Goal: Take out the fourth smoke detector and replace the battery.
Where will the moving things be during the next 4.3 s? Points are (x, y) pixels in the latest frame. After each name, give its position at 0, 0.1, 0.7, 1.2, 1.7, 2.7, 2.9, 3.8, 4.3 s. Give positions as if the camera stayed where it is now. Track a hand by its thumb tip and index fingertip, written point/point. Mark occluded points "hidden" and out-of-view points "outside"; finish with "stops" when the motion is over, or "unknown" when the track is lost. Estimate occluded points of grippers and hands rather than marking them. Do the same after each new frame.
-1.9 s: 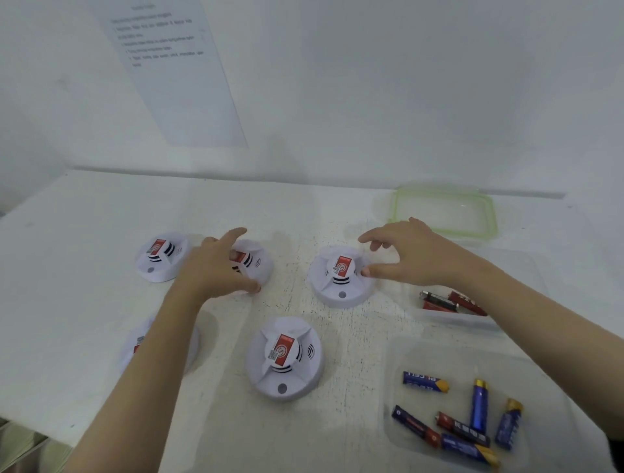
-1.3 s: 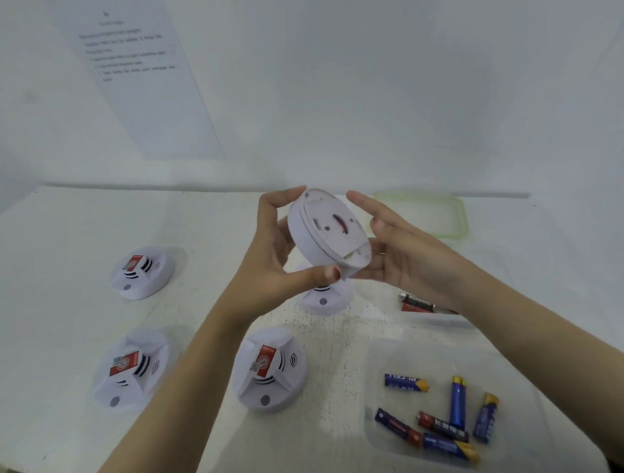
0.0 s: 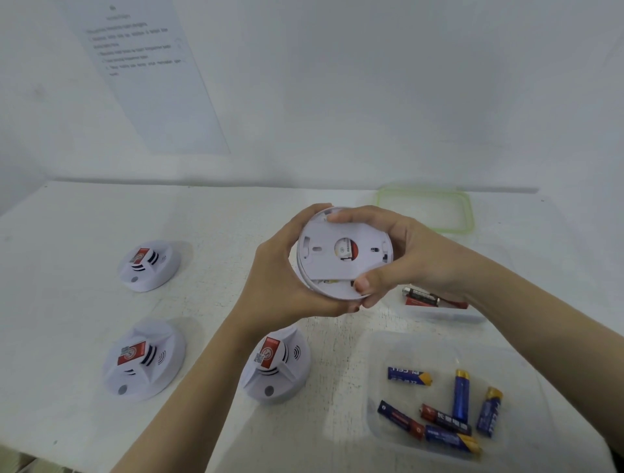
white round smoke detector: (343, 254) (342, 254) (334, 257) (306, 269) (269, 275) (267, 266) (244, 258) (304, 247) (353, 259)
white mounting plate with center hole: (345, 250) (345, 250) (336, 253) (314, 264) (279, 270) (281, 257) (297, 211) (308, 228) (316, 242)
black Eveready battery: hidden hidden hidden hidden hidden hidden (269, 253) (328, 244) (378, 255)
red AA battery: hidden hidden hidden hidden hidden hidden (257, 254) (317, 243) (369, 258)
left hand: (360, 302)/(333, 210) (360, 302)/(333, 210) (343, 308)/(324, 218) (322, 313)/(303, 231) (290, 311)/(269, 239) (287, 303)/(271, 233) (270, 295)/(244, 228) (328, 289)/(292, 216) (376, 299)/(340, 216)
right hand: (361, 292)/(329, 225) (361, 292)/(327, 226) (349, 287)/(317, 223) (328, 293)/(308, 241) (289, 295)/(268, 248) (300, 280)/(268, 234) (309, 232)/(294, 193) (336, 243)/(314, 217) (367, 257)/(372, 237)

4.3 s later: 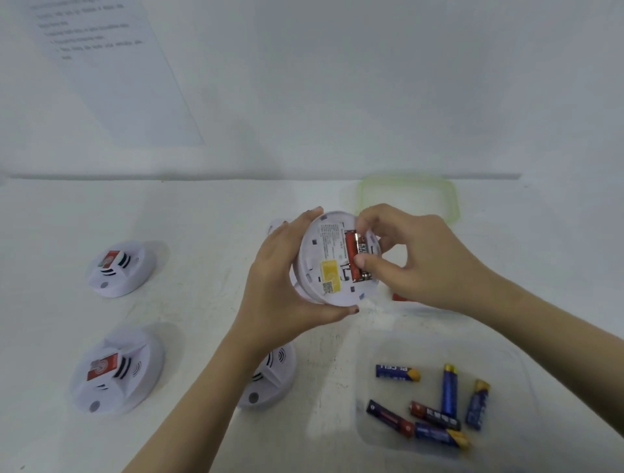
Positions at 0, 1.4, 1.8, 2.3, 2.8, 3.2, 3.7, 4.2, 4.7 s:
white round smoke detector: (336, 258) (378, 306) (385, 324) (388, 327) (384, 324) (367, 301) (356, 278) (359, 275) (370, 287)
black Eveready battery: (363, 253) (429, 395) stops
red AA battery: (353, 257) (388, 300) (397, 315) (404, 323) (423, 355) (440, 382) stops
red AA battery: hidden hidden hidden hidden hidden hidden (429, 289) (433, 256) (404, 284)
left hand: (362, 298)/(322, 211) (395, 355)/(368, 247) (409, 376)/(390, 267) (407, 387)/(393, 272) (408, 377)/(383, 263) (383, 354)/(361, 247) (379, 331)/(341, 237) (378, 323)/(349, 222) (387, 335)/(359, 231)
right hand: (352, 254)/(356, 234) (425, 341)/(408, 268) (410, 349)/(399, 287) (421, 349)/(404, 300) (407, 351)/(398, 305) (442, 303)/(422, 282) (426, 282)/(418, 270) (435, 252)/(439, 232) (410, 273)/(391, 253)

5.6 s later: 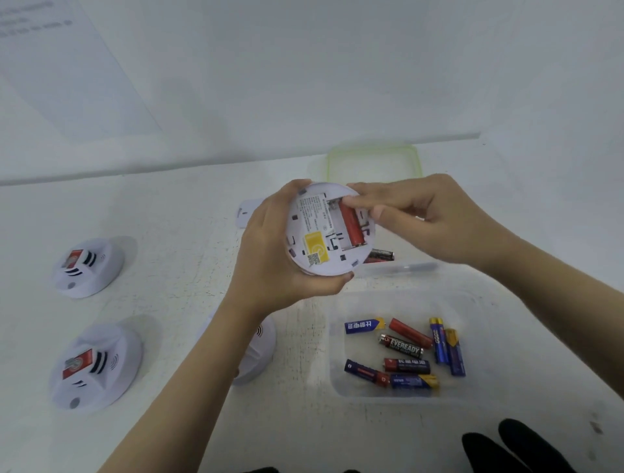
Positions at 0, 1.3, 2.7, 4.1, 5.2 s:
white round smoke detector: (330, 229) (303, 225) (248, 266) (121, 250) (112, 235)
white mounting plate with center hole: (250, 213) hidden hidden (235, 213) (70, 230)
red AA battery: (352, 223) (321, 218) (273, 253) (140, 244) hidden
red AA battery: (374, 259) (373, 241) (259, 261) (137, 246) hidden
left hand: (351, 266)/(310, 185) (326, 261)/(285, 186) (276, 312)/(227, 210) (129, 292)/(125, 211) (123, 276)/(103, 202)
right hand: (370, 208)/(345, 202) (375, 238)/(382, 238) (262, 281)/(256, 200) (247, 226)/(252, 201) (103, 252)/(105, 203)

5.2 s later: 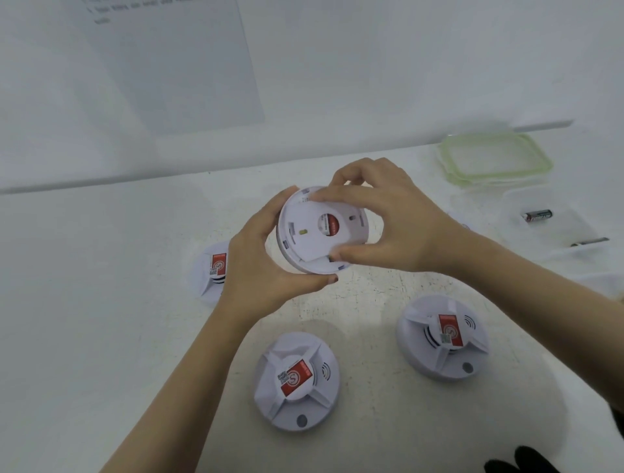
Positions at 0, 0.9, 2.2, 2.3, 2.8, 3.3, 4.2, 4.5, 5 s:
white round smoke detector: (321, 231) (319, 236) (343, 222) (336, 226) (342, 242) (344, 245) (341, 247) (340, 249) (347, 256)
left hand: (339, 276)/(306, 195) (341, 276)/(299, 194) (355, 266)/(318, 192) (353, 272)/(312, 192) (354, 279)/(308, 204) (354, 283)/(310, 208) (353, 291)/(313, 210) (342, 301)/(320, 212) (343, 310)/(322, 217)
right hand: (330, 250)/(313, 197) (322, 257)/(316, 203) (376, 221)/(337, 188) (371, 224)/(349, 175) (346, 278)/(349, 200) (350, 283)/(349, 202) (351, 286)/(349, 203) (358, 286)/(352, 207) (372, 289)/(358, 213)

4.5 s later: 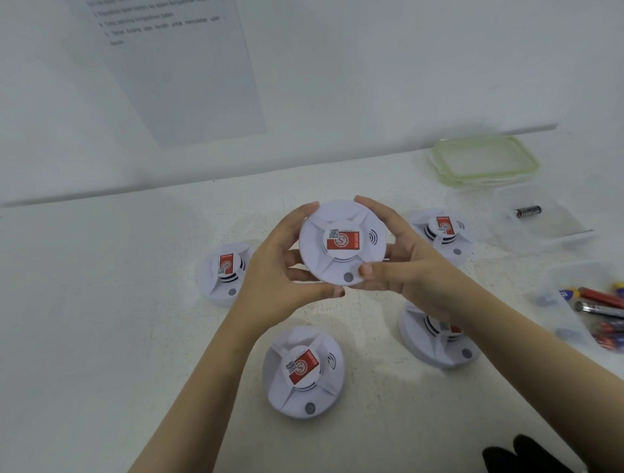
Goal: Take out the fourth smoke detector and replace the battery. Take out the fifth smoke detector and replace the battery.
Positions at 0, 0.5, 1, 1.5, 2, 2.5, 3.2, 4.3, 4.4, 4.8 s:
white round smoke detector: (342, 243) (349, 249) (346, 252) (343, 253) (343, 255) (344, 255) (342, 247) (340, 258) (340, 258) (343, 270)
white round smoke detector: (227, 273) (227, 273) (227, 273) (227, 273) (227, 273) (227, 273) (227, 273) (241, 271) (246, 266) (316, 227)
left hand: (345, 292)/(323, 209) (346, 299)/(324, 213) (339, 299)/(323, 214) (335, 297)/(321, 216) (331, 296)/(320, 217) (331, 297)/(321, 218) (335, 287)/(319, 217) (258, 301)/(260, 238) (268, 291)/(268, 232) (334, 244)/(300, 192)
right hand: (359, 276)/(351, 204) (373, 278)/(358, 208) (373, 280)/(355, 210) (367, 280)/(354, 212) (369, 279)/(353, 212) (370, 279)/(354, 212) (361, 280)/(347, 204) (357, 281)/(350, 221) (358, 280)/(350, 224) (365, 215)/(344, 202)

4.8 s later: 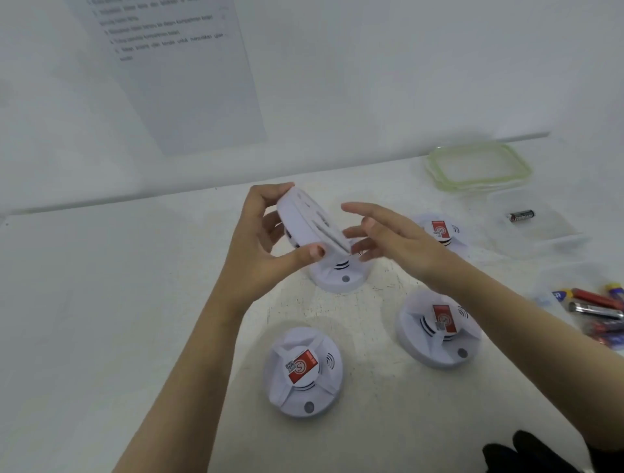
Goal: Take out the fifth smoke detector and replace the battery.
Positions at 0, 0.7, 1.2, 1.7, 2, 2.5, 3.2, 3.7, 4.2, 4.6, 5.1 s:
white round smoke detector: (312, 226) (337, 250) (333, 260) (332, 262) (321, 249) (331, 262) (329, 265) (317, 255) (324, 269) (336, 262) (341, 274)
left hand: (330, 245)/(299, 197) (355, 300)/(326, 212) (342, 305)/(322, 219) (340, 310)/(321, 221) (337, 293)/(316, 204) (340, 303)/(328, 221) (340, 306)/(328, 230) (336, 299)/(314, 215) (342, 311)/(327, 222) (352, 310)/(336, 220) (365, 324)/(330, 216)
right hand: (361, 219)/(341, 206) (347, 276)/(332, 220) (347, 291)/(315, 226) (349, 293)/(310, 231) (337, 278)/(311, 208) (349, 281)/(318, 225) (347, 289)/(316, 235) (329, 288)/(301, 217) (340, 298)/(305, 231) (352, 294)/(312, 232) (346, 306)/(310, 237)

